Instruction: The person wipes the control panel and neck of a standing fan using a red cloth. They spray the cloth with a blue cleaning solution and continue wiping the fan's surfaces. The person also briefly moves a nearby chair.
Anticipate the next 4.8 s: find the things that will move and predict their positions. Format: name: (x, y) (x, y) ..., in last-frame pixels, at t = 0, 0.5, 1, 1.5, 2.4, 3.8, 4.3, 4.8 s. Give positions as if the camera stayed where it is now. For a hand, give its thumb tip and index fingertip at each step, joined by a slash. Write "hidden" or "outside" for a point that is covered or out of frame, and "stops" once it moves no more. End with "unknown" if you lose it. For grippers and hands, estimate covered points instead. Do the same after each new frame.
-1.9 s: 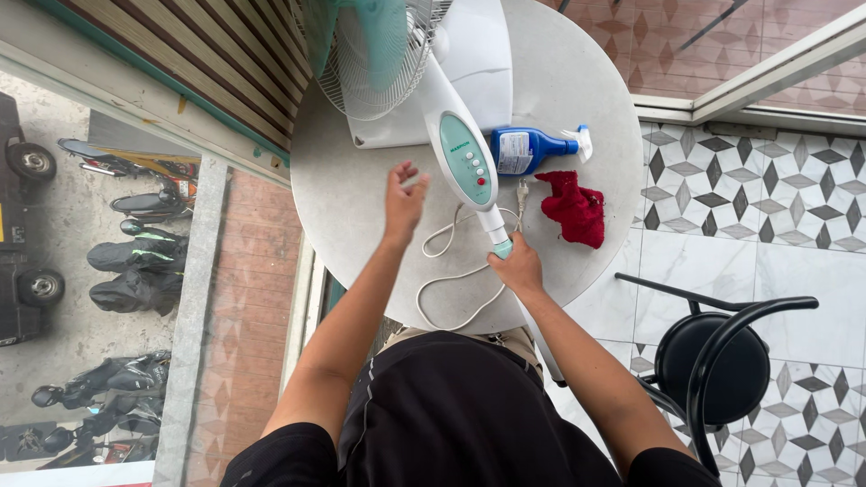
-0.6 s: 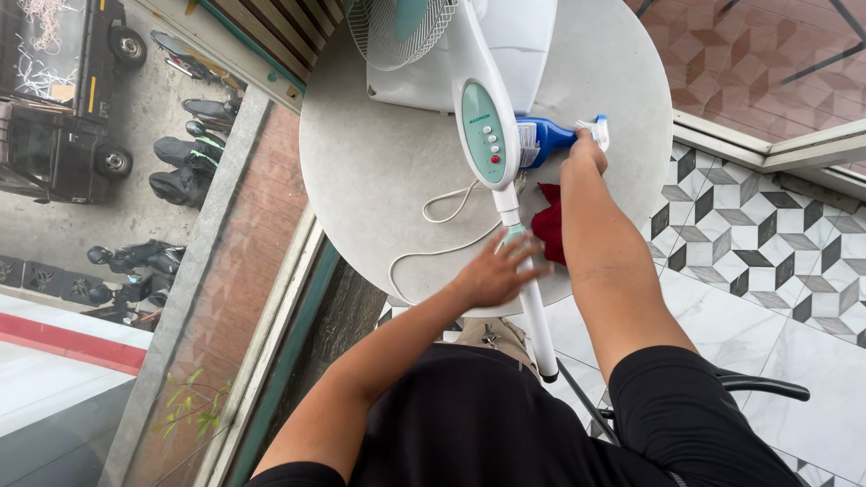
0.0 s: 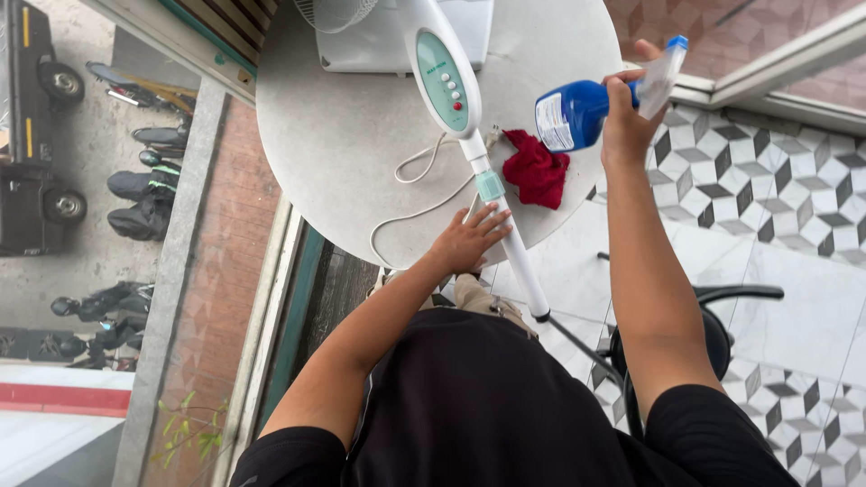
blue spray bottle: (593, 108) (508, 349) (468, 322) (498, 367) (545, 122) (604, 85) stops
red cloth: (534, 169) (534, 169) (534, 169) (534, 169) (534, 169) (582, 203) (595, 294) (533, 223)
left hand: (483, 260)/(511, 224) (448, 208)/(487, 185) (450, 205)/(482, 182) (450, 214)/(485, 185) (416, 289)/(431, 248) (565, 215)/(570, 196) (530, 187)/(565, 153) (515, 169)/(526, 156)
right hand: (612, 84)/(643, 46) (504, 327)/(508, 316) (469, 291)/(471, 290) (499, 341)/(502, 336) (547, 122)/(584, 85) (608, 233)/(615, 212) (624, 321)/(621, 292) (532, 220)/(558, 207)

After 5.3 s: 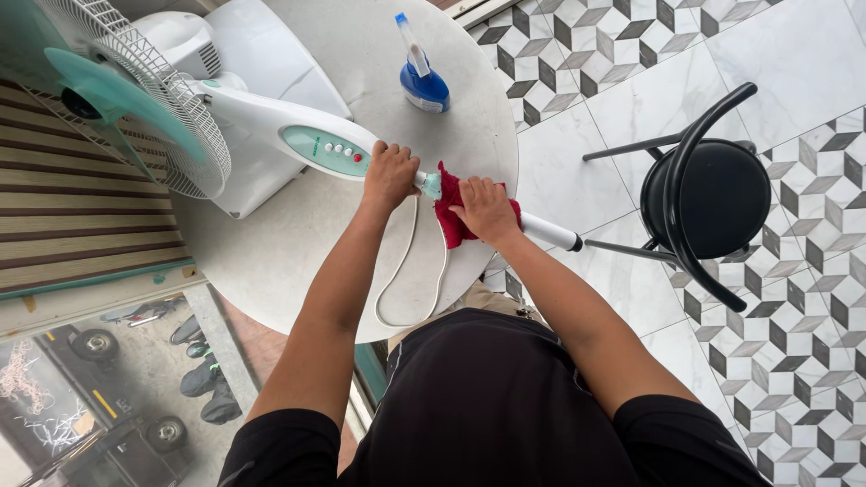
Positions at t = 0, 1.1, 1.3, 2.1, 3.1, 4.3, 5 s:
red cloth: (468, 210) (484, 221) (468, 216) (480, 235) (480, 229) (499, 230) (495, 231)
left hand: (417, 195)/(412, 172) (412, 181)/(418, 180) (416, 180)/(421, 181) (416, 184)/(423, 182) (416, 188)/(425, 181) (450, 215)/(436, 183) (450, 218)/(436, 187)
right hand: (453, 210)/(465, 183) (477, 216)/(482, 195) (451, 212)/(459, 187) (462, 232)/(475, 207) (459, 228)/(471, 203) (477, 229)/(489, 205) (473, 234)/(486, 210)

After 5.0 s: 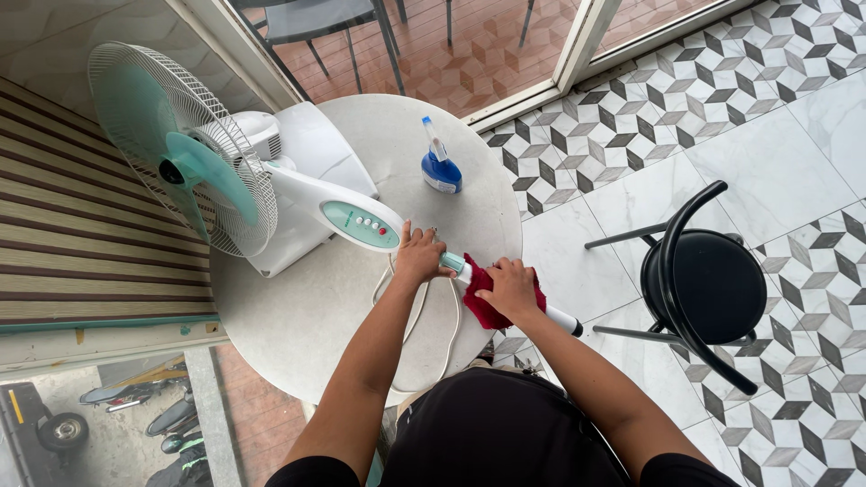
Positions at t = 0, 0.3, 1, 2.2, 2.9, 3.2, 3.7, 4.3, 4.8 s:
red cloth: (497, 294) (478, 283) (477, 284) (491, 287) (503, 299) (480, 285) (484, 285) (492, 289) (494, 290)
right hand: (476, 296)/(487, 275) (458, 286)/(469, 266) (456, 285)/(467, 262) (469, 291)/(479, 267) (490, 303)/(499, 275) (460, 286)/(471, 261) (466, 290)/(478, 266) (473, 293)/(485, 268) (479, 297)/(490, 270)

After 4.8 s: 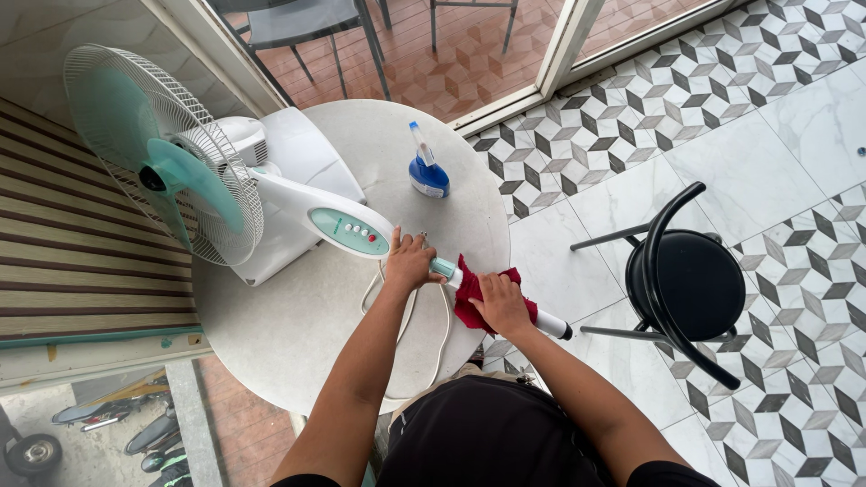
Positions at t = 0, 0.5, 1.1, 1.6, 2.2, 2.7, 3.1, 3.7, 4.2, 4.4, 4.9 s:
red cloth: (484, 296) (475, 290) (462, 280) (463, 286) (483, 297) (480, 288) (474, 280) (498, 300) (485, 285) (500, 296) (479, 285)
right hand: (470, 303)/(480, 277) (452, 295)/(462, 262) (451, 290)/(461, 264) (459, 295)/(470, 268) (479, 306)/(487, 281) (481, 299)/(487, 274) (464, 290)/(472, 263) (500, 308)/(507, 281) (483, 293)/(490, 276) (503, 306)/(512, 284) (471, 295)/(479, 269)

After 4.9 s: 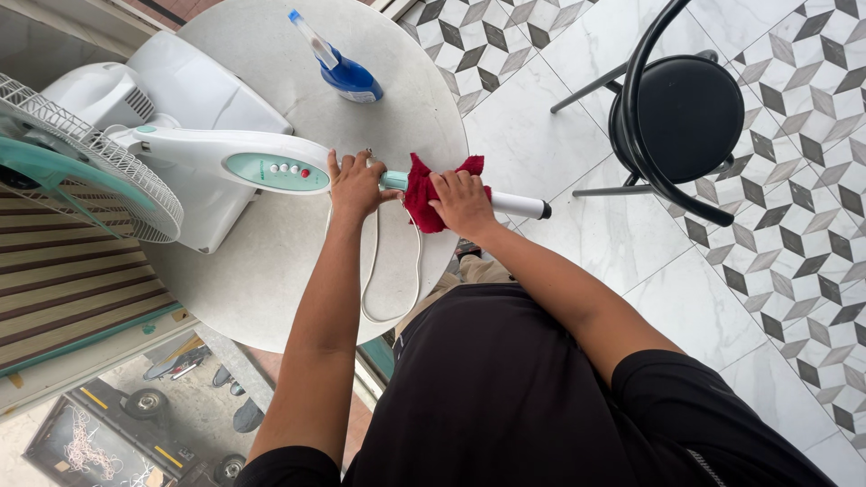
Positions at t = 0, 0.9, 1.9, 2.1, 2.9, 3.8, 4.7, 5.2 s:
red cloth: (438, 192) (467, 197) (441, 189) (466, 198) (491, 208) (374, 272) (364, 253) (364, 253)
black round-seat chair: (677, 119) (677, 119) (677, 119) (677, 119) (677, 119) (677, 119) (664, 121) (644, 127)
left hand: (403, 201)/(385, 175) (404, 201)/(386, 176) (407, 199)/(387, 171) (408, 200)/(387, 172) (410, 200)/(390, 174) (385, 282)/(371, 269) (587, 220)/(565, 189) (585, 218)/(554, 194)
right hand: (434, 205)/(434, 175) (468, 209)/(476, 183) (442, 203)/(443, 172) (472, 212)/(471, 179) (503, 218)/(500, 186) (382, 257)/(375, 234) (623, 184)/(643, 154) (623, 172)/(632, 161)

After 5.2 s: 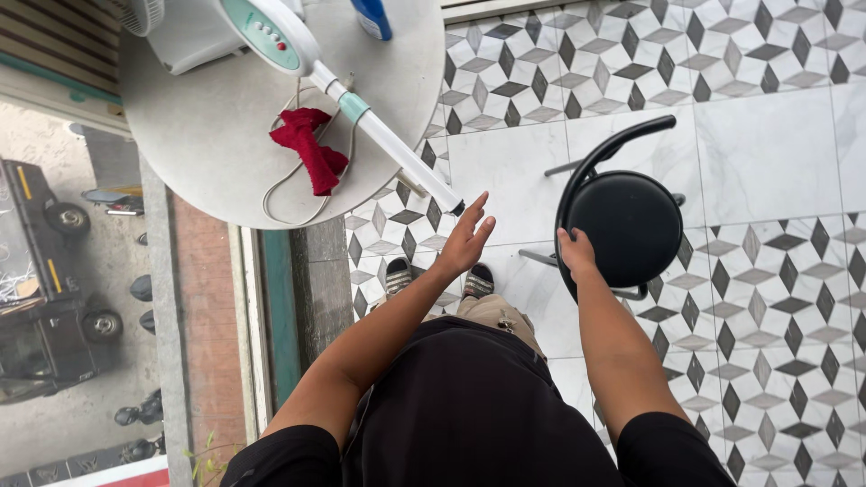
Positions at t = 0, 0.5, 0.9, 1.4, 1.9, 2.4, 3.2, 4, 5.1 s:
red cloth: (310, 146) (310, 146) (310, 146) (310, 146) (341, 110) (443, 56) (426, 92) (391, 147) (413, 159)
black round-seat chair: (621, 229) (620, 248) (517, 353) (401, 436) hidden hidden hidden (408, 400) (408, 400)
left hand: (492, 221)/(486, 195) (453, 207)/(453, 187) (401, 205)/(407, 184) (365, 195)/(373, 174) (374, 142)/(361, 115) (389, 94)/(404, 66) (404, 98)/(408, 83) (483, 200)/(445, 210) (475, 194)/(457, 194)
right hand: (560, 228)/(575, 227) (583, 285)/(590, 301) (517, 365)/(521, 383) (455, 359)/(453, 383) (470, 187)/(482, 178) (477, 59)/(470, 45) (438, 124)/(433, 114) (426, 172)/(399, 153) (454, 189)/(428, 177)

